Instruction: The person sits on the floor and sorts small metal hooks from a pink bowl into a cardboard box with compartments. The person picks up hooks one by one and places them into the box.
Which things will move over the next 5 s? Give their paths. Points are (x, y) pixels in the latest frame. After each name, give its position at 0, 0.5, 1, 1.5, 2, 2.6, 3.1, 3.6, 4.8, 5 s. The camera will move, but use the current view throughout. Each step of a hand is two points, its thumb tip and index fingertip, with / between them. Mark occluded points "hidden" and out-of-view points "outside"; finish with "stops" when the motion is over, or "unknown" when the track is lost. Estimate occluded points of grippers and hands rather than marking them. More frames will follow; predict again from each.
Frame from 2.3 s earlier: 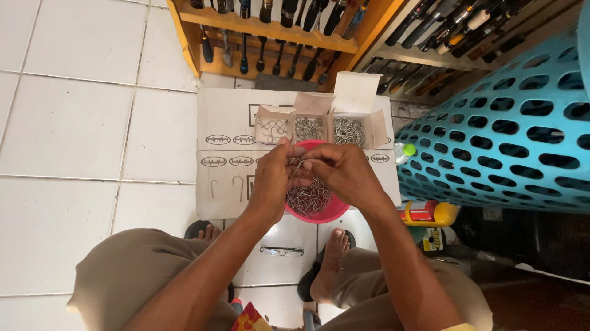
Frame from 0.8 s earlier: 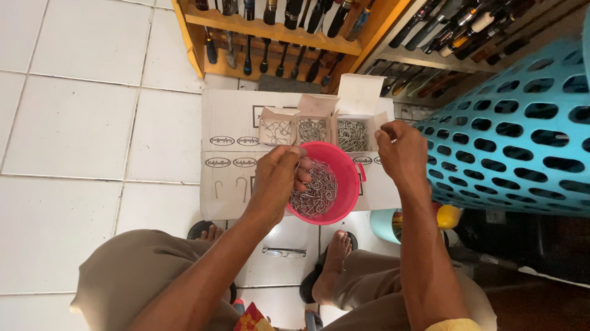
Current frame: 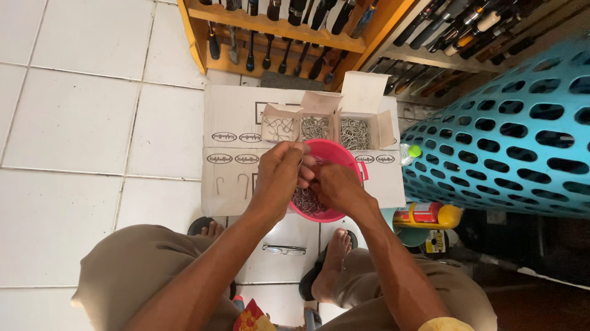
metal fishing hook: hidden hidden (301, 167) hidden hidden (295, 157) (295, 161) (297, 157) (289, 151) (285, 148)
metal fishing hook: hidden hidden (324, 148) (317, 155) (317, 158) (300, 154) (301, 153) (368, 137) hidden hidden
left hand: (301, 148)/(312, 151) (301, 148)/(312, 150) (301, 148)/(311, 148) (312, 157)/(319, 158) (321, 162)/(324, 153) (269, 135)/(298, 141) (276, 137)/(303, 143) (295, 157)/(307, 149) (295, 152)/(304, 144) (291, 147)/(301, 140)
right hand: (314, 188)/(319, 185) (320, 172)/(317, 172) (337, 159)/(328, 150) (324, 153)/(319, 154) (322, 153)/(319, 156) (306, 150)/(301, 154) (311, 147)/(307, 148) (372, 131)/(368, 133) (317, 177)/(321, 179) (322, 174)/(316, 174)

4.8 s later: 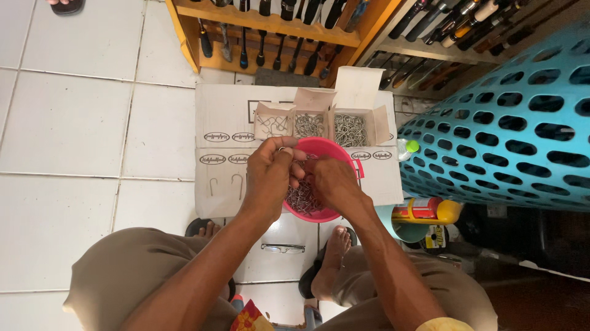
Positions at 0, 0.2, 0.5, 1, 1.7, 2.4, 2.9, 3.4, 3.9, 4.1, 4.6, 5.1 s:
metal fishing hook: (282, 151) (278, 148) (278, 147) (278, 146) (290, 151) (293, 158) (288, 157) (283, 153) (284, 153) (284, 153) (280, 147) (276, 145)
metal fishing hook: hidden hidden hidden hidden (321, 143) (314, 155) (296, 151) (292, 148) (293, 149) (292, 149) (334, 121) hidden
left hand: (287, 152)/(297, 143) (284, 147)/(294, 139) (284, 145)/(294, 138) (285, 145)/(295, 139) (303, 152)/(308, 145) (309, 160)/(313, 163) (269, 135)/(291, 138) (266, 134)/(286, 137) (266, 135)/(286, 136) (267, 135)/(287, 137) (282, 148)/(288, 137) (278, 147)/(288, 140)
right hand: (312, 176)/(317, 178) (317, 173)/(311, 173) (305, 181)/(307, 177) (308, 174)/(310, 177) (315, 152)/(311, 140) (315, 158)/(307, 151) (302, 154)/(300, 150) (296, 153)/(296, 150) (294, 152)/(294, 151) (295, 153)/(294, 150) (336, 127)/(333, 125) (332, 124)/(328, 120)

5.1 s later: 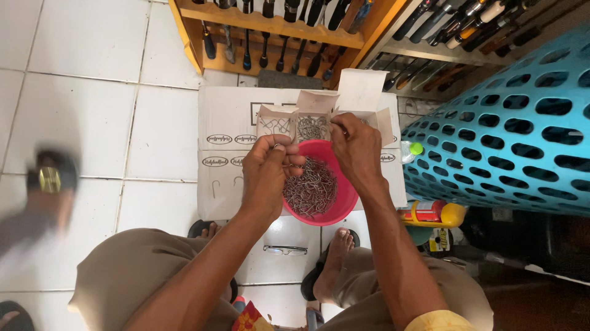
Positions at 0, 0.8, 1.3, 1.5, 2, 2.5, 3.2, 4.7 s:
metal fishing hook: (278, 147) (281, 146) (279, 146) (279, 146) (280, 145) hidden hidden (300, 167)
metal fishing hook: hidden hidden hidden hidden hidden (313, 164) (327, 154) (323, 155)
left hand: (280, 150)/(290, 142) (282, 149)/(293, 141) (282, 146)/(292, 139) (282, 146)/(293, 140) (283, 146)/(293, 139) (304, 157)/(310, 156) (310, 164)/(318, 163) (299, 143)/(313, 152)
right hand: (335, 126)/(331, 122) (314, 187)/(313, 184) (314, 177)/(317, 174) (318, 180)/(316, 175) (324, 175)/(312, 177) (328, 169)/(317, 171) (339, 145)/(323, 145) (337, 147)/(328, 143)

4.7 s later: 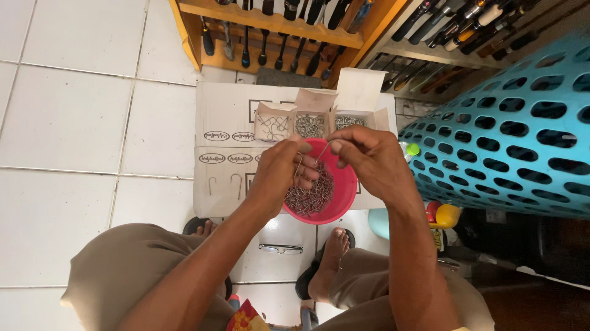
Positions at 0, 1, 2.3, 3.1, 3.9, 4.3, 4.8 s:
metal fishing hook: (299, 165) (301, 168) (289, 154) (292, 155) hidden hidden hidden
metal fishing hook: (322, 153) (305, 167) hidden hidden hidden hidden hidden
left hand: (298, 141)/(312, 150) (290, 133)/(319, 156) (281, 128)/(301, 139) (283, 129)/(304, 140) (308, 154)/(315, 160) (312, 167)/(318, 171) (311, 170)/(315, 178)
right hand: (335, 144)/(327, 140) (313, 160)/(305, 160) (314, 164)/(304, 162) (315, 164)/(310, 172) (322, 152)/(315, 155) (325, 149)/(314, 149) (326, 155)/(315, 154)

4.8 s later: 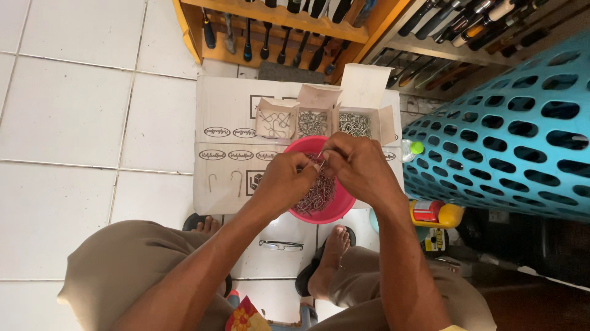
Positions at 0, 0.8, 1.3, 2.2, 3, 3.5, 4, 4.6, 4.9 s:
metal fishing hook: hidden (297, 165) (297, 164) (291, 155) (287, 150) (288, 152) (287, 149) (293, 160) (294, 160)
metal fishing hook: (320, 161) (301, 167) (303, 165) (333, 123) hidden hidden hidden hidden hidden
metal fishing hook: hidden hidden hidden hidden hidden hidden (311, 162) (302, 155) (301, 157)
left hand: (313, 169)/(316, 177) (292, 130)/(315, 153) (291, 130)/(316, 152) (279, 125)/(301, 140) (273, 120)/(298, 133) (276, 120)/(302, 135) (274, 120)/(298, 133) (283, 127)/(306, 142) (284, 128)/(308, 143)
right hand: (329, 154)/(318, 153) (312, 165)/(306, 166) (312, 163)/(308, 165) (339, 123)/(335, 116) (306, 184)/(305, 170) (305, 173)/(305, 168) (320, 165)/(316, 165) (309, 160)/(306, 161) (305, 156)/(302, 159)

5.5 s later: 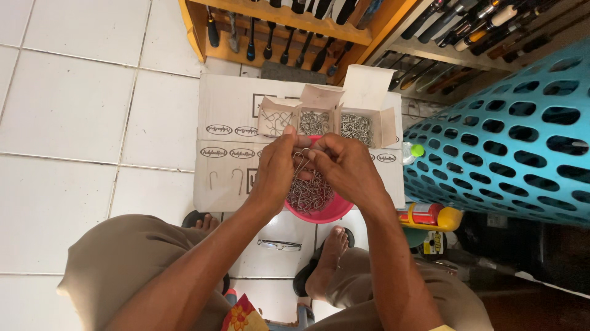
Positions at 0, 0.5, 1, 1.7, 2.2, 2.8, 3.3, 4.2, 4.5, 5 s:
metal fishing hook: (302, 156) (367, 134) hidden hidden hidden hidden hidden hidden hidden hidden
metal fishing hook: hidden hidden hidden hidden hidden (317, 158) (319, 142) (301, 154) stops
left hand: (289, 128)/(311, 144) (290, 129)/(310, 146) (289, 127)/(310, 144) (284, 121)/(307, 137) (287, 122)/(308, 139) (304, 145)/(308, 145) (302, 135)/(313, 148) (292, 127)/(316, 143) stops
right hand: (312, 155)/(311, 158) (372, 126)/(366, 127) (372, 132)/(370, 129) (315, 175)/(319, 174) (316, 170)/(321, 172) (333, 161)/(325, 166) (334, 150)/(318, 143) (306, 156)/(303, 147) stops

